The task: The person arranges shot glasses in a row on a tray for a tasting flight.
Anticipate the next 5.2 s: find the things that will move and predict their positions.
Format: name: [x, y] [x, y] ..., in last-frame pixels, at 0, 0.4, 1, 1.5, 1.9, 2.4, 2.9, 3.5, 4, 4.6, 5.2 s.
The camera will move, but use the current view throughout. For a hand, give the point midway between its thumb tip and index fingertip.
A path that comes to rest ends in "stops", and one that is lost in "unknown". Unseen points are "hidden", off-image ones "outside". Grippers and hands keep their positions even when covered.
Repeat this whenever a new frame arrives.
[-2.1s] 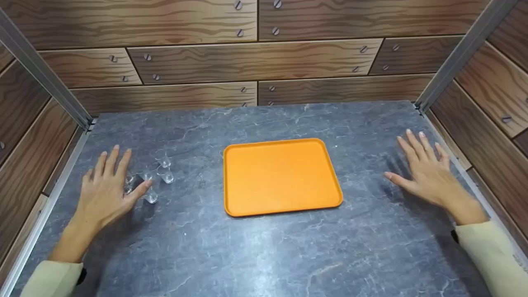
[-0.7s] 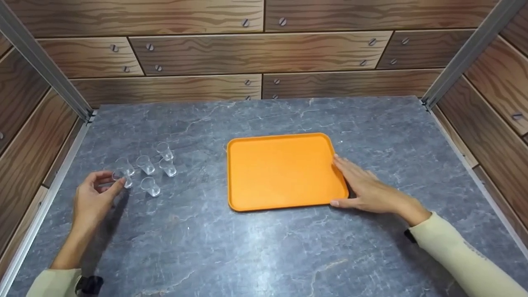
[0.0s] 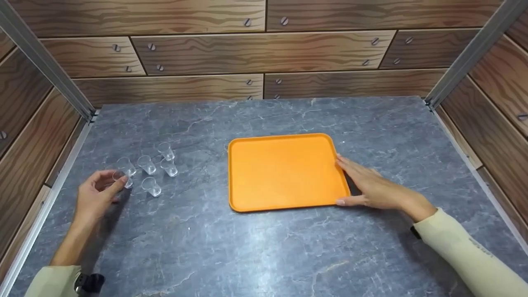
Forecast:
clear shot glass: [123, 179] [123, 180] [121, 183] [120, 186] [118, 187] [116, 191] [121, 190] [126, 188] [132, 183] [138, 181] [155, 176]
left hand: [135, 180] [135, 179] [133, 182] [130, 184] [128, 186] [126, 189] [130, 189] [137, 187] [142, 182] [146, 179] [166, 177]

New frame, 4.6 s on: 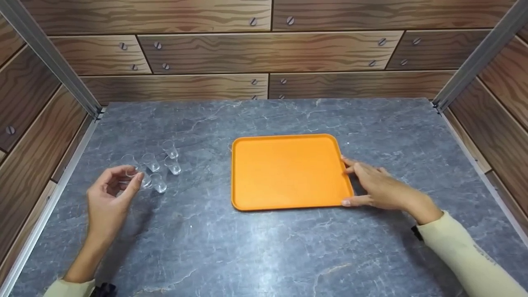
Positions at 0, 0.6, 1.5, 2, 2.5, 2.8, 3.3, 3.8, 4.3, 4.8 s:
clear shot glass: [141, 178] [158, 174] [191, 172] [218, 174] [239, 172] [252, 171] [275, 167] [292, 166] [311, 163] [320, 156]
left hand: [150, 177] [169, 174] [203, 174] [229, 175] [250, 174] [264, 172] [286, 168] [302, 167] [321, 164] [328, 158]

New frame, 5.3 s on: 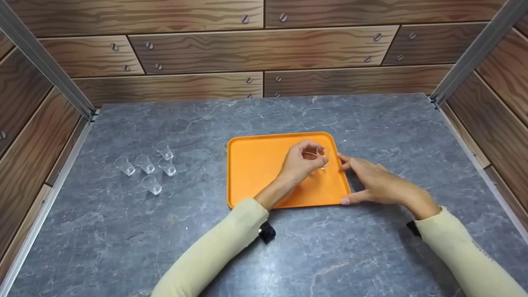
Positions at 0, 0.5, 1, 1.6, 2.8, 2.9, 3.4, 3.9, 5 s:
left hand: [331, 159] [337, 161] [341, 161] [340, 163] [340, 162] [339, 162] [328, 160] [318, 161] [281, 169]

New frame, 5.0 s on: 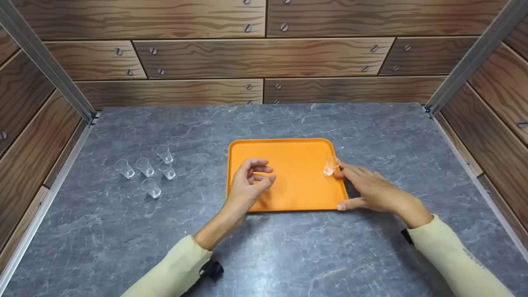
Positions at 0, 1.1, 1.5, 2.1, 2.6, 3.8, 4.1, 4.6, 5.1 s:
left hand: [280, 174] [232, 193] [213, 194] [184, 196] [160, 198] [162, 187] stops

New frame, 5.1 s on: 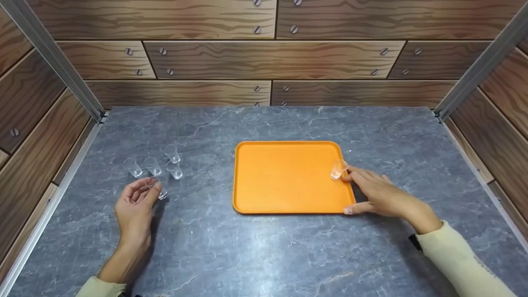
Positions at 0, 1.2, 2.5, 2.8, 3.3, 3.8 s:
clear shot glass: [159, 190] [175, 192] [208, 189] [218, 189] [230, 188] [249, 179]
left hand: [167, 185] [185, 186] [217, 188] [227, 187] [239, 183] [259, 178]

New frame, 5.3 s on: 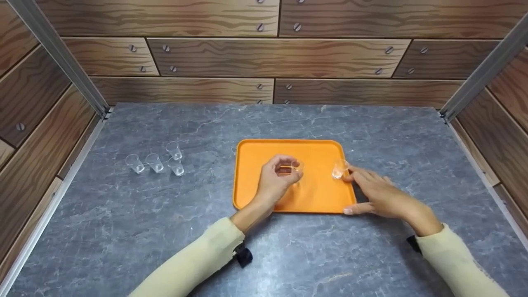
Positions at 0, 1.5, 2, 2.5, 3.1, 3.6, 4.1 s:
clear shot glass: [297, 172] [317, 168] stops
left hand: [306, 171] [326, 169] [327, 168] [325, 169] [321, 167] [310, 167] [295, 167]

